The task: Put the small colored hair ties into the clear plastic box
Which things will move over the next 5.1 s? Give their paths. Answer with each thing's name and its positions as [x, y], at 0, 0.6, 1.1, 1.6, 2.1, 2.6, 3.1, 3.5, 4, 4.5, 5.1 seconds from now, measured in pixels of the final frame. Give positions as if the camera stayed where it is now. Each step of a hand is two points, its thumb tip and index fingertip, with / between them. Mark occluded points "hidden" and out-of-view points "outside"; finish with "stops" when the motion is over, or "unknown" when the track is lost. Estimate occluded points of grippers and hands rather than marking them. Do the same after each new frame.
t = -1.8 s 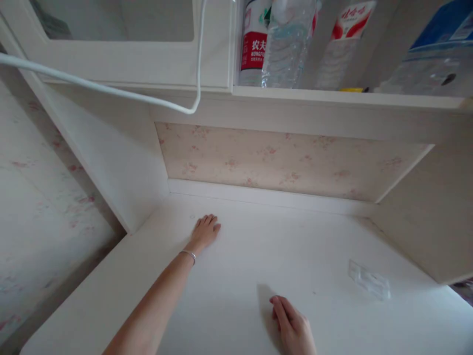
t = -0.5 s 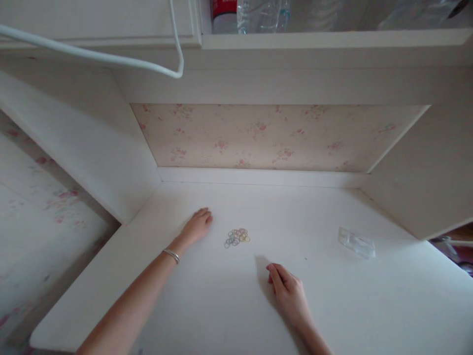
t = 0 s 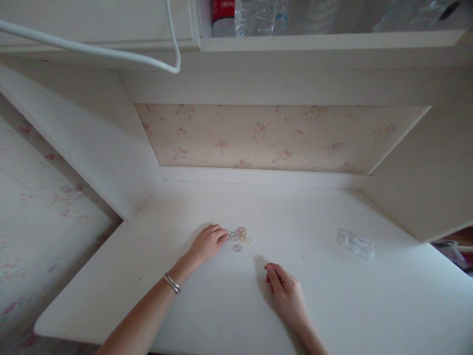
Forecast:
bunch of small colored hair ties: [239, 235] [246, 233] [245, 230] [246, 229] [246, 231] [245, 229] stops
left hand: [227, 237]/[230, 235] [247, 243]/[249, 239] [237, 230]/[243, 228] [231, 244]/[231, 241] [235, 242]/[233, 239] [237, 238]/[238, 238] [239, 244]/[242, 242] [239, 244]/[243, 237] [239, 244]/[243, 239] [236, 239]/[239, 232] [234, 236]/[235, 239]
right hand: [269, 268]/[263, 274] [265, 268]/[259, 274] [255, 239]/[250, 230] [241, 255]/[237, 256] [259, 237]/[261, 228] [261, 235]/[259, 233] [251, 246]/[247, 242] [249, 247]/[243, 243] [252, 243]/[248, 242] stops

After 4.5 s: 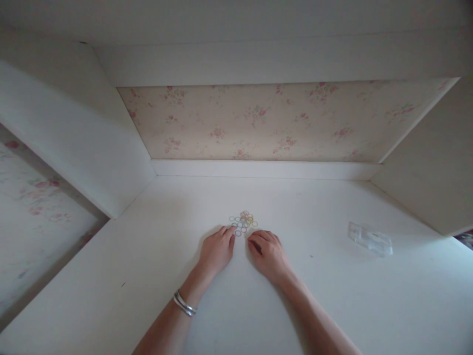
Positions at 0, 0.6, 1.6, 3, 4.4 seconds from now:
dark blue hair tie: [234, 227] [238, 236] [227, 263] stops
light blue hair tie: hidden hidden [233, 235] [229, 265] [228, 267]
left hand: [234, 236]/[237, 229] [232, 234]/[233, 237] [229, 264]/[228, 268] [222, 252]/[221, 254] [224, 253]/[221, 255]
right hand: [252, 242]/[247, 242] [252, 242]/[248, 243] [239, 243]/[234, 235] [235, 264]/[229, 268] [232, 268]/[229, 273]

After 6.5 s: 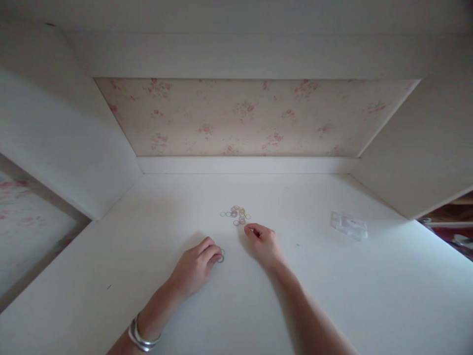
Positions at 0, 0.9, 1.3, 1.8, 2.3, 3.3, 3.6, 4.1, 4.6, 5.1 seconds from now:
light blue hair tie: [228, 214] [228, 214] [228, 214] [228, 214] [226, 215] [228, 228] [230, 232] [230, 242] [219, 257] [219, 258]
left hand: [219, 255]/[221, 259] [218, 257]/[220, 263] [219, 259]/[221, 265] [217, 251]/[218, 257] [215, 243]/[216, 247] stops
right hand: [249, 228]/[244, 230] [247, 230]/[242, 233] [246, 230]/[242, 233] [246, 231]/[241, 236] [234, 224]/[231, 219] [236, 235]/[235, 236] [232, 236]/[230, 237] [233, 243]/[230, 247] [224, 260]/[220, 264] [224, 261]/[221, 265]

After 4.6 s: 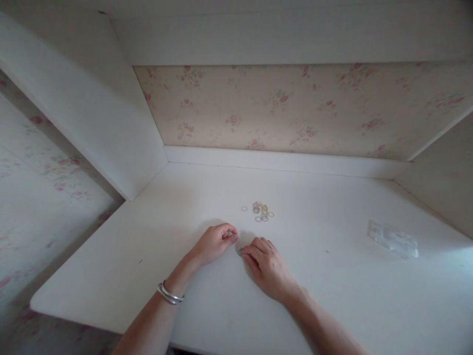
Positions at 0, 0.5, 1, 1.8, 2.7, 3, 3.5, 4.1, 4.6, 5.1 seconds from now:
green hair tie: [245, 208] [245, 208] [245, 208] [244, 207] [241, 206] [241, 208] [245, 224] [258, 252] [258, 251] [252, 253]
left hand: [238, 235]/[238, 238] [240, 237]/[239, 239] [241, 237]/[239, 240] [246, 211]/[244, 213] [242, 210]/[241, 208] [242, 210]/[240, 210] [246, 225]/[244, 227] [254, 254]/[256, 257] [235, 227]/[234, 230] [235, 231]/[235, 233]
right hand: [248, 254]/[243, 257] [248, 255]/[243, 259] [274, 227]/[269, 227] [289, 216]/[284, 217] [285, 217]/[280, 219] [284, 217]/[279, 219] [284, 216]/[279, 220] [283, 217]/[278, 220] [276, 231]/[271, 235] [264, 249]/[262, 260]

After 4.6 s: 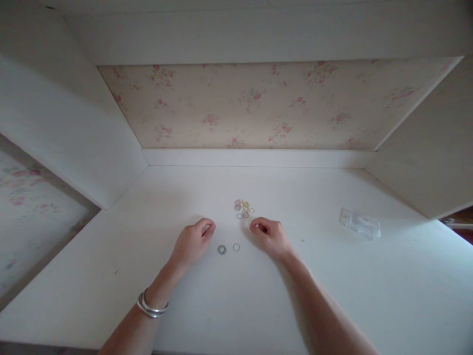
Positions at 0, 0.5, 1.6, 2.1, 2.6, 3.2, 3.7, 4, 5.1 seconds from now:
right hand: [253, 226]/[250, 231] [242, 245]/[241, 256] [250, 214]/[246, 212] [252, 214]/[252, 215] [252, 215]/[252, 217] [258, 211]/[254, 213] [257, 213]/[254, 215] [256, 211]/[253, 213] [254, 219]/[252, 223]

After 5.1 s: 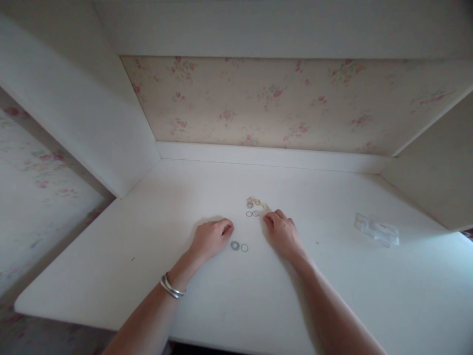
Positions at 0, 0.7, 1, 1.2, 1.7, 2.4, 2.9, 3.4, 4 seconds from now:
green hair tie: [265, 216] [244, 247] stops
green hair tie: hidden hidden hidden hidden [250, 206] [250, 204] [248, 225] [247, 247] [247, 248]
left hand: [231, 227]/[232, 230] [231, 227]/[232, 229] [231, 228]/[232, 230] [230, 227]/[231, 230] [246, 211]/[248, 211] [247, 207]/[247, 211] [246, 225]/[246, 228] [245, 247]/[246, 251] [244, 247]/[245, 252]
right hand: [268, 218]/[265, 222] [249, 251]/[245, 254] [249, 251]/[245, 254] [256, 245]/[250, 247] [276, 222]/[272, 226] [272, 222]/[267, 225] stops

